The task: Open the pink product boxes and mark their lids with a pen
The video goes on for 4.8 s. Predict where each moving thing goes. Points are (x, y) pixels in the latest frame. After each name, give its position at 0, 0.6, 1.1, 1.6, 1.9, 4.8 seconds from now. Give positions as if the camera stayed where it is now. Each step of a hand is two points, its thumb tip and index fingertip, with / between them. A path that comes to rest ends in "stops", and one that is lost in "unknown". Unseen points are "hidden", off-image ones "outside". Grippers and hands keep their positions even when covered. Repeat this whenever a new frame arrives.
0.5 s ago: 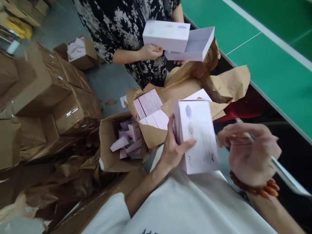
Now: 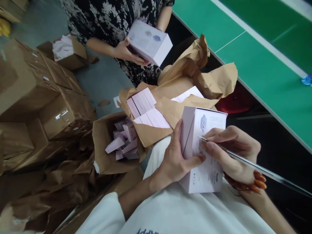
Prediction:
clear ballpoint pen: (256, 167) (259, 158) (260, 158) (278, 156) (238, 155) (197, 149)
pink product box: (195, 139) (204, 151) (204, 151) (200, 146) (178, 124) hidden
right hand: (204, 142)/(212, 146) (201, 137)/(224, 157) (201, 136)/(222, 156) (289, 138)/(232, 129) (205, 140)/(216, 140) (182, 135)/(181, 141)

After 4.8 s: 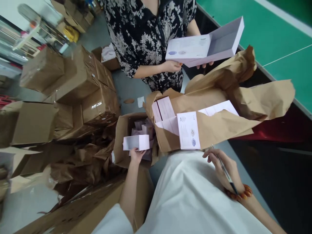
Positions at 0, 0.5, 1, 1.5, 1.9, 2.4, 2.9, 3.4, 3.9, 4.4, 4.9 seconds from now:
clear ballpoint pen: (225, 172) (207, 151) (214, 174) (288, 211) (311, 229) outside outside outside outside (227, 182) (212, 160)
pink product box: (188, 130) (188, 130) (171, 139) (194, 148) (202, 147) (204, 146) (215, 149) (228, 156) (208, 147) (196, 137) (136, 146)
right hand: (209, 151)/(205, 157) (197, 141)/(197, 139) (197, 150)/(188, 146) (228, 157)/(241, 184) (242, 160)/(255, 192) (249, 158)/(260, 191) (304, 153)/(281, 155) (310, 197)/outside (249, 208)/(286, 218) (201, 161)/(217, 172) (200, 143)/(204, 147)

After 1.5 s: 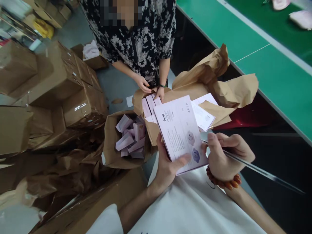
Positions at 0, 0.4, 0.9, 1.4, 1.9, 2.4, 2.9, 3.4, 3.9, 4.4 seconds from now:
clear ballpoint pen: (251, 166) (266, 175) (269, 173) (288, 145) outside (272, 191) (209, 158) (198, 144) (204, 126) (260, 153)
pink product box: (180, 135) (188, 132) (190, 131) (200, 133) (210, 137) (193, 132) (183, 126) (127, 144) (137, 131) (137, 131)
pink product box: (203, 117) (203, 117) (203, 117) (203, 117) (203, 117) (203, 117) (203, 117) (203, 117) (191, 111) (191, 114)
left hand: (189, 154)/(166, 131) (196, 154)/(169, 126) (199, 155)/(172, 128) (198, 163)/(175, 131) (178, 128)/(188, 130) (163, 114)/(170, 111) (167, 125)/(180, 126) (125, 146)/(125, 144) (137, 138)/(134, 137) (190, 131)/(176, 121)
right hand: (207, 133)/(219, 155) (218, 134)/(229, 159) (223, 131)/(233, 157) (258, 118)/(246, 126) (264, 151)/(299, 160) (226, 172)/(252, 175) (187, 145)/(201, 152) (187, 131)/(190, 135) (191, 124)/(204, 121) (235, 127)/(216, 131)

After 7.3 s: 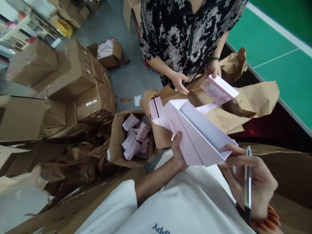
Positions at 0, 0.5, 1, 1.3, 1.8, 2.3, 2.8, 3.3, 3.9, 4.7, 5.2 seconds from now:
clear ballpoint pen: (248, 183) (198, 179) (207, 160) (196, 138) (222, 150) (292, 185) (301, 192) (296, 192) outside (288, 203) (228, 171)
pink product box: (197, 135) (153, 134) (142, 144) (146, 144) hidden hidden hidden hidden hidden hidden hidden
pink product box: (205, 42) (205, 42) (185, 124) (184, 125) (193, 130) (228, 159) (227, 162) (226, 162) (223, 155) (215, 142) (188, 124)
left hand: (180, 130)/(194, 132) (147, 138)/(149, 136) (138, 136)/(136, 134) (169, 132)/(165, 126) (191, 136)/(179, 122) (230, 167)/(207, 140) (230, 172)/(209, 144) (229, 172)/(209, 146) (226, 168)/(200, 134) (174, 120)/(179, 118) (170, 118)/(178, 115)
right hand: (215, 162)/(232, 173) (181, 159)/(178, 167) (189, 145)/(189, 145) (187, 129)/(189, 131) (214, 133)/(205, 138) (223, 150)/(233, 160) (225, 152)/(239, 173) (223, 152)/(236, 171) outside/(272, 150) (253, 170)/(292, 149) (203, 161)/(218, 143)

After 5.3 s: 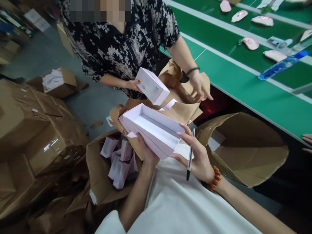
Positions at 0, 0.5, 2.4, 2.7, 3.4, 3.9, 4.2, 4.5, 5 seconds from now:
clear ballpoint pen: (191, 155) (194, 151) hidden hidden (183, 128) (220, 116) (282, 104) (309, 113) (306, 118)
pink product box: (152, 131) (159, 133) hidden (231, 129) hidden hidden hidden hidden hidden
pink product box: (153, 86) (153, 86) hidden (189, 109) (187, 103) (212, 81) (289, 62) outside outside
left hand: (138, 131)/(149, 123) (150, 131)/(154, 128) unknown
right hand: (173, 153)/(175, 135) (176, 145)/(176, 133) unknown

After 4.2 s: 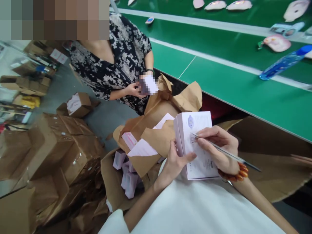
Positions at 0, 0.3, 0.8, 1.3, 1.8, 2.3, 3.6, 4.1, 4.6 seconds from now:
clear ballpoint pen: (228, 154) (255, 163) (255, 167) (253, 166) (247, 149) hidden hidden hidden hidden
pink product box: (196, 145) (207, 152) (208, 154) (207, 153) (207, 144) (204, 132) (247, 151) hidden hidden
pink product box: (149, 84) (149, 84) (149, 84) (149, 84) (149, 84) (149, 84) (149, 84) (152, 113) (154, 137)
left hand: (195, 153)/(181, 140) (205, 162)/(190, 143) (206, 163)/(191, 144) (206, 163)/(191, 144) (205, 166)/(187, 138) (171, 119)/(183, 120) (182, 140)/(183, 132) unknown
right hand: (199, 138)/(200, 138) (209, 139)/(223, 156) (210, 140)/(222, 157) (209, 140)/(219, 156) (222, 130)/(220, 126) unknown

